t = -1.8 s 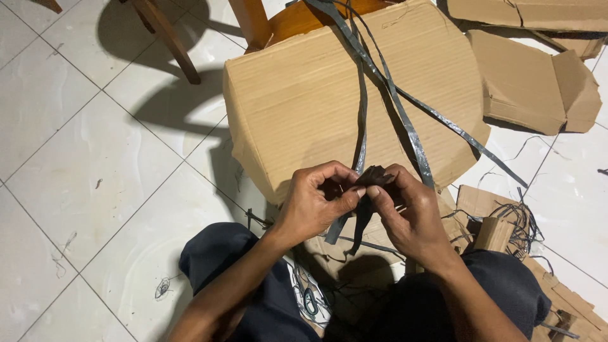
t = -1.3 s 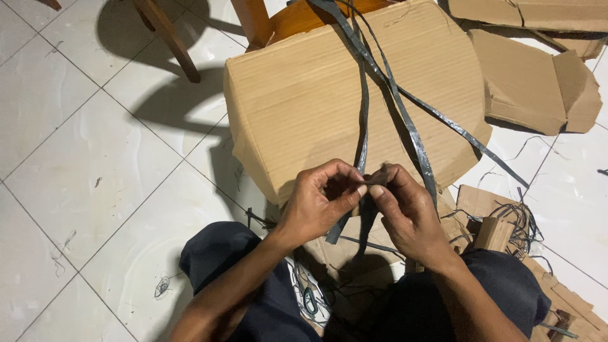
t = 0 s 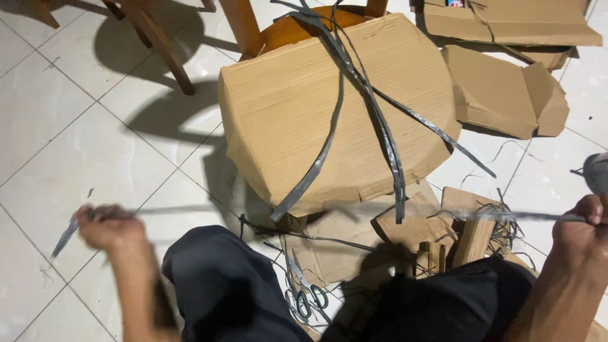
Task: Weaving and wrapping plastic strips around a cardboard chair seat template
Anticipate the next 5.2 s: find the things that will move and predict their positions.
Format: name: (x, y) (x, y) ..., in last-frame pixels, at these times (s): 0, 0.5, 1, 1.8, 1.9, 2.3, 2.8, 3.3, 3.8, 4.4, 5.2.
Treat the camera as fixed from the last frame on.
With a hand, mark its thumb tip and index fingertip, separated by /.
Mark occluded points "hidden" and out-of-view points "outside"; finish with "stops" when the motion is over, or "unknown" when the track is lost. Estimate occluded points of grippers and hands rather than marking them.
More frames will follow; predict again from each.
bundle of black plastic strips: (366, 93) (366, 93) (366, 93) (366, 93) (366, 93) (366, 93) (366, 93) (366, 93) (354, 77) (402, 47) (412, 62)
black plastic strip: (333, 209) (313, 238) (273, 230) (333, 174) (340, 162) (342, 159) (328, 154) (371, 54) hidden hidden hidden
left hand: (82, 213)/(86, 212) outside outside (343, 176)/(340, 169) (342, 173)/(338, 165) (340, 163)/(334, 153) (315, 111)/(312, 126) outside (271, 103)/(260, 81) (273, 109)/(268, 88) (272, 109)/(271, 92)

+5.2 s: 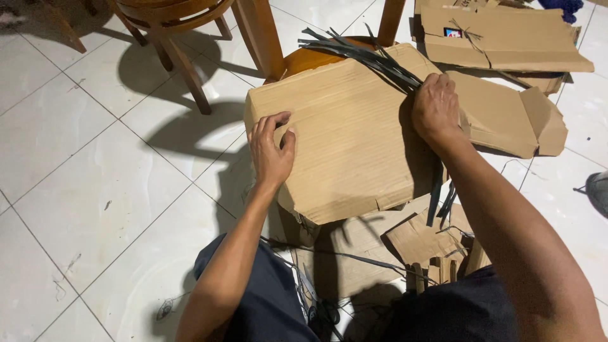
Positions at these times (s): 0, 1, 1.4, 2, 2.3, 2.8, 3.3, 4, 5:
wooden chair with cardboard-covered seat: (351, 131) (351, 131) (351, 131) (351, 131) (351, 131) (351, 131) (362, 132) (373, 146) (384, 150)
bundle of black plastic strips: (423, 90) (457, 79) (261, 162) (181, 159) (202, 210) (192, 197) (223, 173) stops
left hand: (291, 131)/(291, 115) (293, 137)/(293, 123) (293, 156)/(297, 146) (192, 147)/(199, 149) (209, 213)/(204, 208) (225, 173)/(213, 169) (292, 74)/(275, 62) (277, 103)/(258, 107) (292, 115)/(284, 104)
right hand: (422, 93)/(429, 89) (451, 77)/(451, 95) (298, 194)/(288, 156) (282, 121)/(287, 120) (298, 117)/(301, 127) (276, 127)/(277, 132) (337, 224)/(344, 181) (384, 211)/(379, 187) (454, 192)/(467, 192)

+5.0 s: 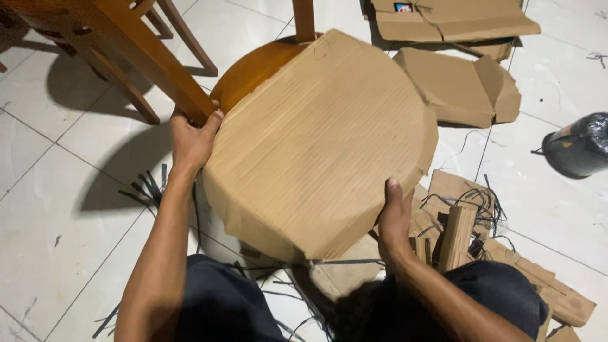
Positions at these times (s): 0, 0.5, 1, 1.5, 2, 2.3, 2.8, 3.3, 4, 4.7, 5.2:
wooden chair with cardboard-covered seat: (318, 143) (305, 137) (305, 147) (312, 160) (296, 155) (303, 115) stops
short black plastic strip: hidden hidden hidden hidden (424, 184) (407, 200) (234, 276) (31, 218) hidden hidden hidden
left hand: (221, 116)/(213, 105) (216, 119)/(201, 116) (224, 142)/(203, 126) (229, 135)/(205, 120) (206, 131)/(184, 123) (153, 157)/(109, 151) (220, 296)/(238, 292) (27, 212)/(45, 202) (161, 277)/(152, 269) unknown
right hand: (385, 178)/(403, 173) (389, 129)/(385, 135) (384, 122)/(379, 126) (363, 245)/(367, 247) (426, 173)/(419, 177) (416, 194)/(405, 205) outside/(230, 333) (317, 334)/(317, 320) (304, 325)/(307, 320) outside outside

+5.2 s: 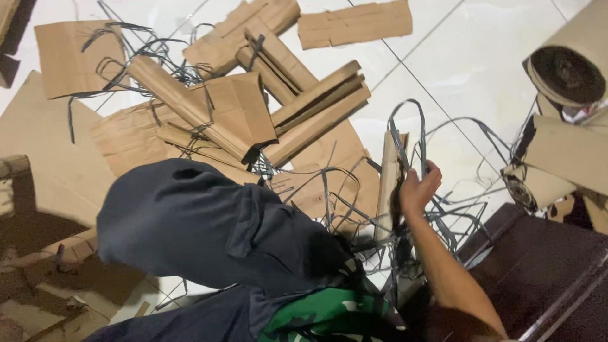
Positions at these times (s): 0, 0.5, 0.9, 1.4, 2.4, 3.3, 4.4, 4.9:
long black plastic strip: (421, 157) (350, 137) outside outside outside outside outside outside
right hand: (407, 172)/(421, 163) (362, 163)/(337, 155) outside (231, 338)/(227, 340) outside outside outside outside

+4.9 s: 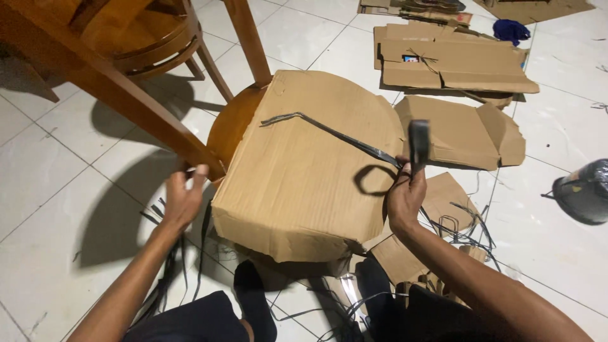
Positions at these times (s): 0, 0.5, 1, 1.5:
wooden chair with cardboard-covered seat: (306, 161) (317, 168) stops
long black plastic strip: (397, 163) (413, 159) (414, 162) (448, 156)
left hand: (199, 169)/(194, 178) (223, 182)/(213, 189) (229, 199)/(216, 189) (223, 204)/(209, 186)
right hand: (410, 163)/(396, 157) (419, 156)/(404, 156) (429, 157)/(414, 158) (447, 154)/(446, 154)

